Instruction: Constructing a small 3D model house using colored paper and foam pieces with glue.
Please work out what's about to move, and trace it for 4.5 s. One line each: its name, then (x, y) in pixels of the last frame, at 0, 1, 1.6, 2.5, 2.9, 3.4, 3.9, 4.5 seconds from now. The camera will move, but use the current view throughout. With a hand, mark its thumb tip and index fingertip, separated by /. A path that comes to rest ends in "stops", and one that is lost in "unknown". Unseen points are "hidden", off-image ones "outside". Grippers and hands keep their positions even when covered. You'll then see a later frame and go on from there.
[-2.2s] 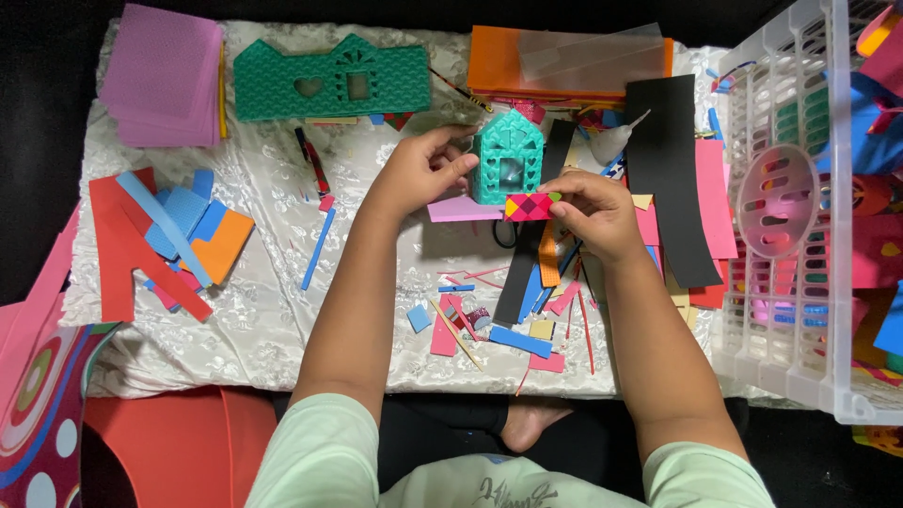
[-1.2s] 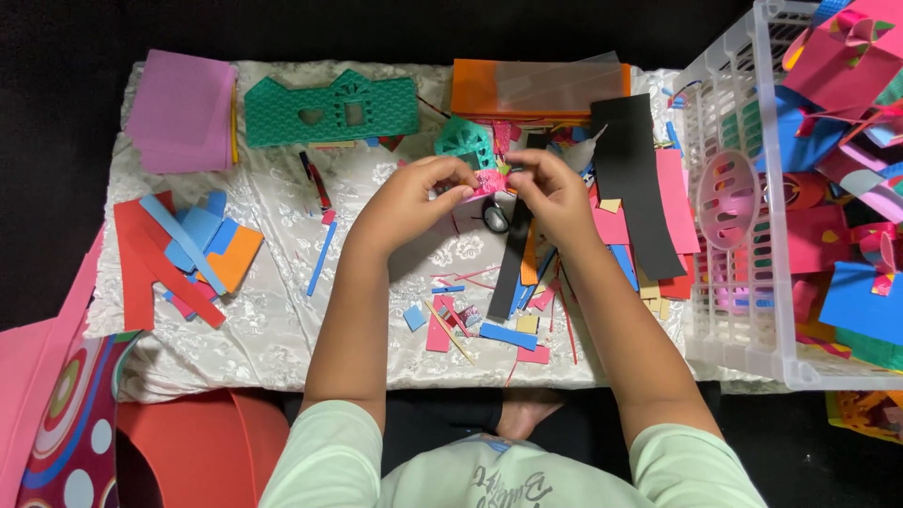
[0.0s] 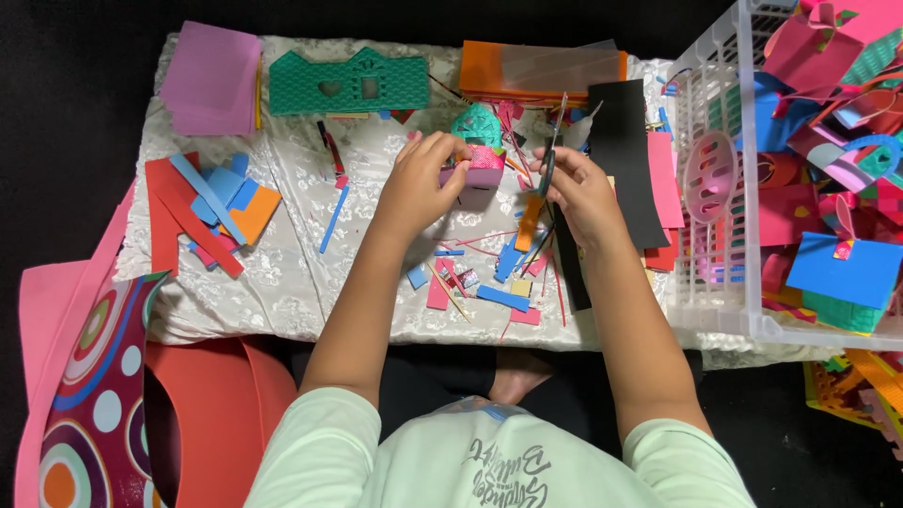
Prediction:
teal foam house on purple base: (477, 141) (494, 167) (499, 169) (500, 168) (499, 167) (499, 166) (501, 168) (501, 176)
pink patterned foam strip: (483, 158) (500, 174) (514, 185) (515, 187) (514, 186) (514, 185) (518, 187) (550, 179)
black-handled scissors: (549, 158) (521, 249) (515, 262) (507, 239) (506, 239) (506, 239) (509, 239) (564, 229)
left hand: (467, 169)/(468, 160) (477, 188)/(484, 172) (492, 193)/(498, 185) (491, 192)/(493, 178) (491, 193)/(493, 178) (490, 192)/(490, 177) (492, 196)/(492, 182) (488, 187)/(487, 172)
right hand: (540, 169)/(536, 153) (514, 246)/(500, 254) (513, 263)/(500, 274) (506, 239)/(493, 251) (506, 237)/(493, 250) (503, 237)/(494, 252) (507, 234)/(499, 249) (556, 232)/(551, 232)

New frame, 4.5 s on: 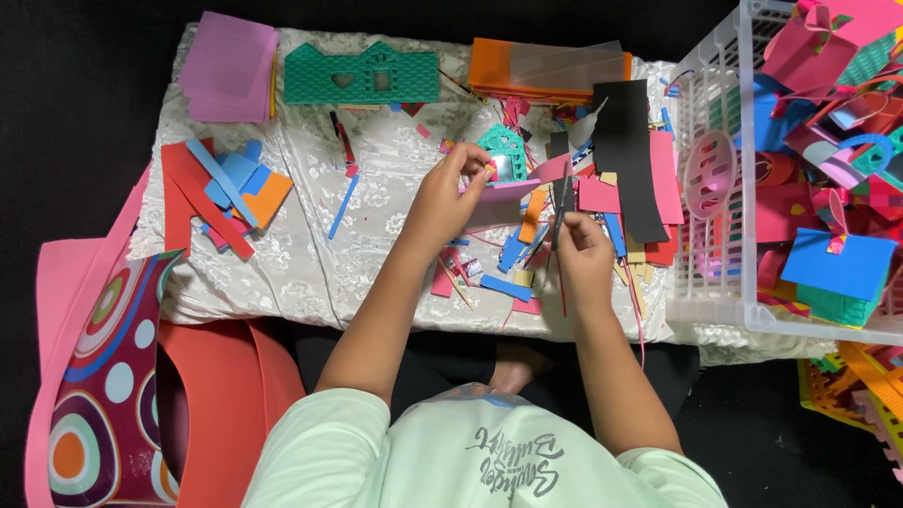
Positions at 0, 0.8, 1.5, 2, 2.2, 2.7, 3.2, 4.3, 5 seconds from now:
teal foam house on purple base: (502, 165) (494, 180) (477, 140) (462, 113) (470, 107) (467, 102) (475, 105) (475, 102) (485, 98)
pink patterned foam strip: (549, 169) (533, 183) (524, 176) (489, 170) (502, 161) (502, 153) (497, 148) (496, 142) (511, 135)
black-handled scissors: (562, 209) (568, 250) hidden hidden hidden hidden hidden hidden hidden
left hand: (490, 176)/(490, 162) (430, 168)/(438, 153) (384, 157)/(431, 107) (367, 107)/(407, 71) (371, 96)/(427, 68) (391, 88)/(434, 86) (395, 91)/(441, 83) (382, 96)/(434, 81) (422, 105)/(450, 83)
right hand: (553, 223)/(548, 223) (564, 226)/(569, 202) (525, 177)/(518, 158) (507, 149)/(501, 124) (509, 143)/(504, 115) (505, 153)/(497, 120) (502, 147)/(511, 130) (498, 143)/(506, 119) (514, 135)/(519, 116)

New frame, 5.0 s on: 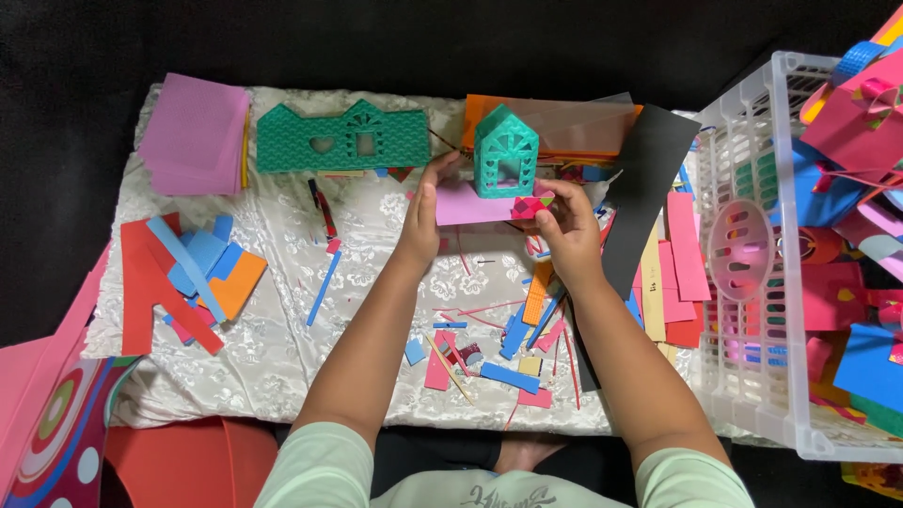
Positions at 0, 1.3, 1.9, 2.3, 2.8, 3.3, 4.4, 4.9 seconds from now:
teal foam house on purple base: (498, 169) (484, 233) (494, 245) (487, 241) (485, 246) (478, 231) stops
pink patterned foam strip: (529, 207) (517, 222) (520, 217) stops
white glue bottle: (595, 192) (595, 192) (595, 192) (592, 188) (598, 191) (599, 219) (587, 225) (596, 221)
left hand: (427, 183)/(457, 153) (463, 204)/(463, 187) (498, 234)/(520, 225) (496, 235)/(516, 225) (491, 223)/(504, 212) stops
right hand: (533, 210)/(537, 185) (533, 217)/(525, 212) (532, 219)/(524, 216) (577, 189)/(620, 161) (616, 186)/(612, 179) (596, 230)/(585, 203) (583, 227)/(572, 216) (591, 222)/(583, 211)

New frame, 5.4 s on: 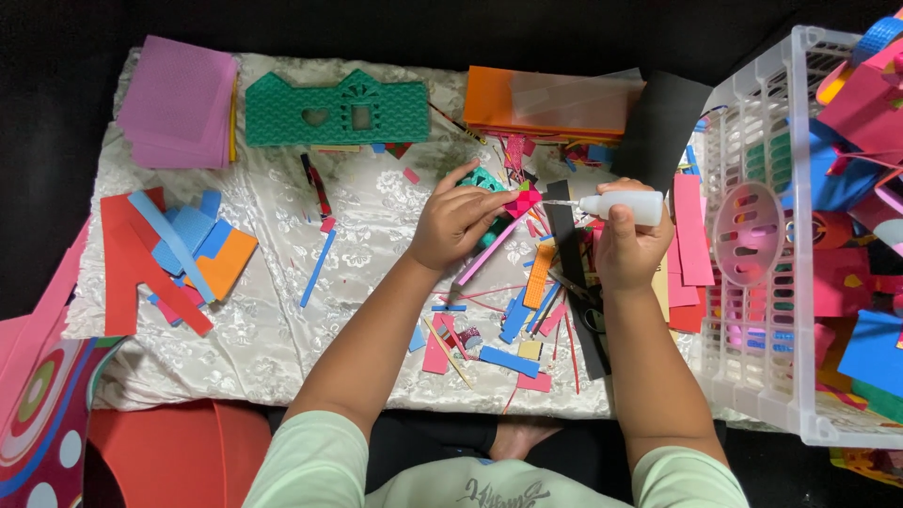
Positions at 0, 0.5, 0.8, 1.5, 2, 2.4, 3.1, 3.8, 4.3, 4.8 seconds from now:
teal foam house on purple base: (488, 222) (487, 217) (488, 221) (489, 224) (493, 233) (502, 236) stops
pink patterned foam strip: (523, 203) (523, 201) (524, 206) (526, 211) (537, 241) (530, 265) (524, 263) (517, 263) stops
white glue bottle: (624, 207) (602, 217) (665, 193) (592, 178) stops
left hand: (500, 208)/(514, 194) (502, 207)/(515, 194) (503, 211)/(517, 201) (506, 218)/(518, 207) (499, 224)/(493, 177) (481, 202)/(487, 201) (489, 205)/(484, 216) stops
right hand: (618, 206)/(610, 194) (598, 218)/(587, 209) (670, 194)/(672, 184) (625, 177)/(666, 158) (547, 233)/(525, 226) (537, 262)/(543, 268) (531, 263)/(540, 268) (534, 267)/(520, 274) (529, 270)/(512, 281) (522, 273)/(509, 273)

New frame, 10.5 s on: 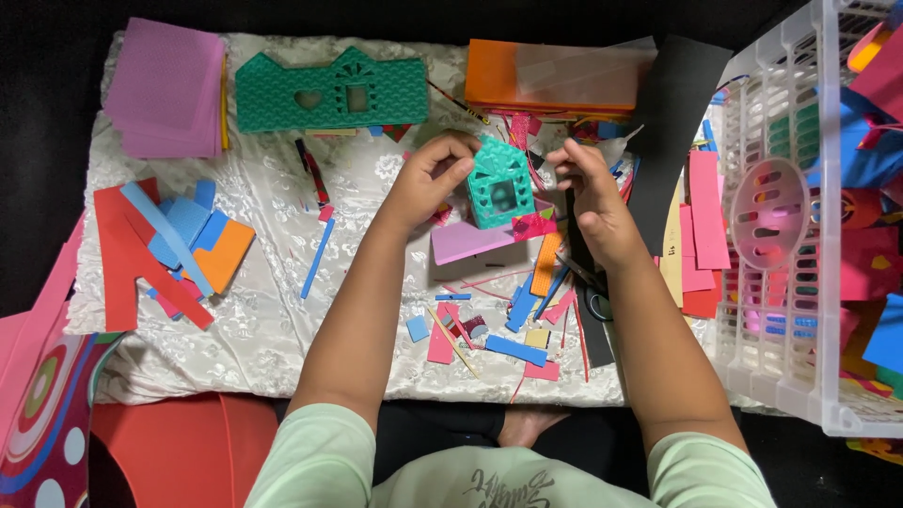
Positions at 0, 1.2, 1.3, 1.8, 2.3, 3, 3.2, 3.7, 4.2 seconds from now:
teal foam house on purple base: (495, 198) (498, 153) (496, 153) (496, 139) stops
pink patterned foam strip: (533, 224) (554, 198) (548, 204) (556, 182) (558, 170) stops
left hand: (471, 165)/(472, 173) (458, 138)/(455, 103) (458, 139)/(454, 104) (446, 132)/(445, 110) (445, 133)/(439, 96) (465, 162)/(462, 129) (469, 163)/(462, 131) (467, 158)/(459, 133) (468, 155)/(461, 137)
right hand: (583, 219)/(566, 135) (535, 215)/(556, 154) (532, 219)/(548, 162) (539, 197)/(560, 137) (555, 179)/(561, 134) (572, 167)/(570, 144) (569, 169)/(566, 144) (566, 167)/(561, 143) (573, 165)/(559, 141)

